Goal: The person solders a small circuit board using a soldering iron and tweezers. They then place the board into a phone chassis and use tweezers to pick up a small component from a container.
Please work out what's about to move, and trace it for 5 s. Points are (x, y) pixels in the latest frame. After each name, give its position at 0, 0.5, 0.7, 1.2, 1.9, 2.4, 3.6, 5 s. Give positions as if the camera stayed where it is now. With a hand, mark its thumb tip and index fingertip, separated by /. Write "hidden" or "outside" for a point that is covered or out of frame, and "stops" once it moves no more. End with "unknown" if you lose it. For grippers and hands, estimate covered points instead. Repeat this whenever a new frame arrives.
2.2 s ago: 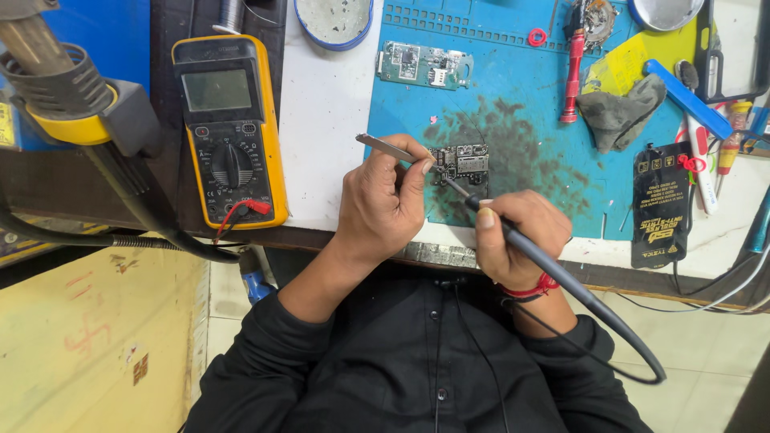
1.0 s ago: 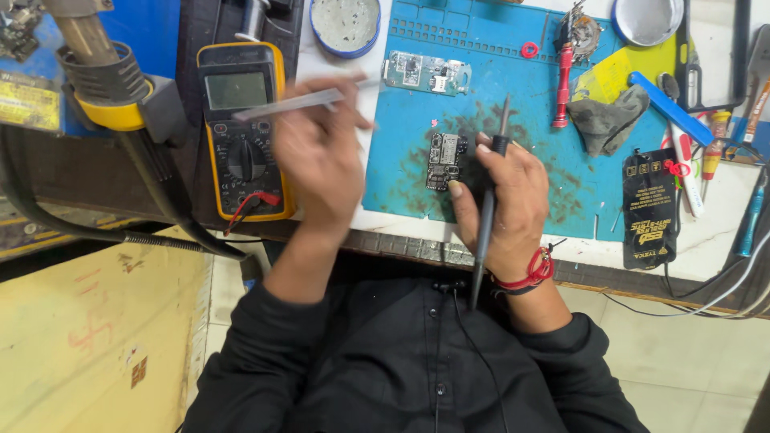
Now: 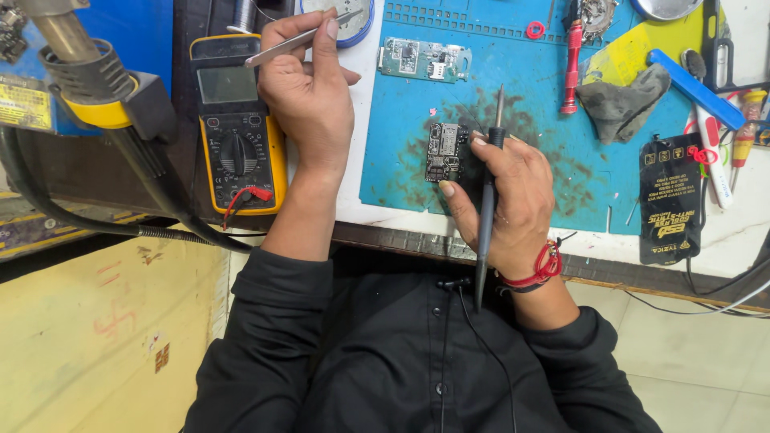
grey soldering iron: (488, 202) (510, 203) (509, 205) (539, 223) (528, 238) (522, 237) (469, 214) (500, 247)
metal tweezers: (301, 40) (288, 45) (295, 47) (355, 135) (385, 178) (392, 181) (370, 183) (374, 173)
left hand: (329, 23)/(321, 18) (315, 28)/(305, 26) (328, 32)/(316, 32) (393, 133)/(382, 127) (420, 174)/(408, 167) (425, 174)/(413, 170) (405, 177)/(389, 171) (407, 166)/(391, 160)
right hand: (447, 181)/(478, 141) (479, 180)/(521, 140) (482, 183)/(520, 146) (509, 185)/(528, 167) (495, 201)/(504, 201) (487, 202)/(497, 202) (450, 186)/(459, 159) (457, 200)/(462, 196)

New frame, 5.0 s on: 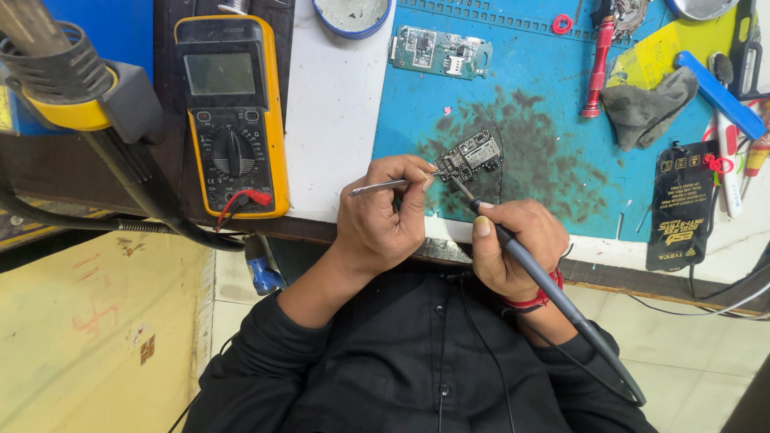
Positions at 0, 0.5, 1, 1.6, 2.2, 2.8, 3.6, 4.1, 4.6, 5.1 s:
grey soldering iron: (529, 266) (529, 265) (527, 266) (528, 266) (527, 265) (540, 254) (529, 269) stops
right hand: (482, 212)/(488, 209) (481, 212)/(487, 209) (480, 212)/(486, 209) (483, 214)/(489, 212) (480, 212)/(487, 210) (499, 213)/(517, 202) (477, 220)/(492, 214) stops

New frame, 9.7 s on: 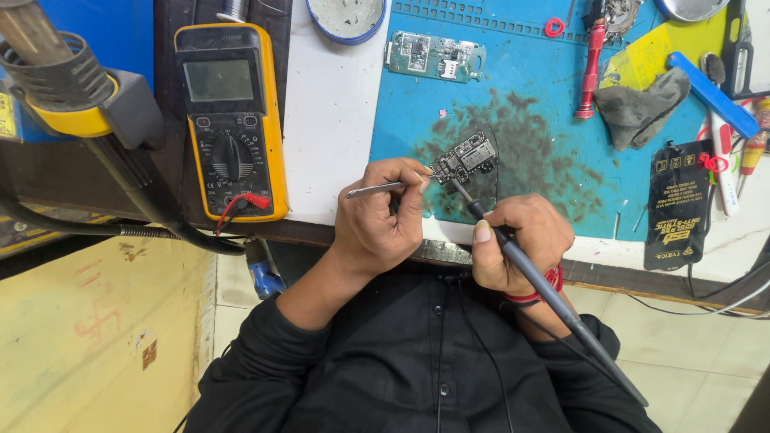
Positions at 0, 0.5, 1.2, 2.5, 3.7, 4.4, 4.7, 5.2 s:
grey soldering iron: (531, 271) (531, 271) (531, 270) (540, 260) (540, 260) (523, 256) (526, 270) (528, 264)
right hand: (482, 219)/(494, 217) (482, 221)/(495, 219) (482, 220)/(496, 217) (488, 214)/(499, 214) (488, 213)/(499, 214) (490, 217)/(501, 202) (487, 222)/(499, 217) (485, 218)/(496, 217)

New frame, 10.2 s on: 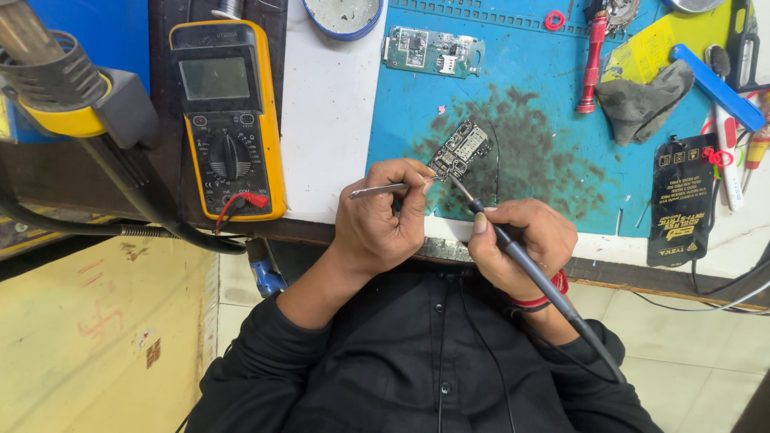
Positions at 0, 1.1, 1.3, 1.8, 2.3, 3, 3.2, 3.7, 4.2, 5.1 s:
grey soldering iron: (526, 262) (525, 261) (525, 261) (526, 262) (522, 243) (487, 231) (509, 231) (530, 256) (539, 267) (502, 222)
small black circuit board: (458, 149) (458, 149) (458, 149) (458, 149) (458, 149) (448, 155) (450, 155) (450, 155) (450, 155) (452, 179)
right hand: (482, 214)/(494, 213) (480, 214)/(492, 213) (479, 213)/(492, 212) (481, 214)/(493, 213) (492, 204)/(501, 185) (475, 194)/(473, 161) (484, 191)/(503, 152) (495, 217)/(510, 201) (494, 220)/(508, 222) (468, 207)/(503, 162)

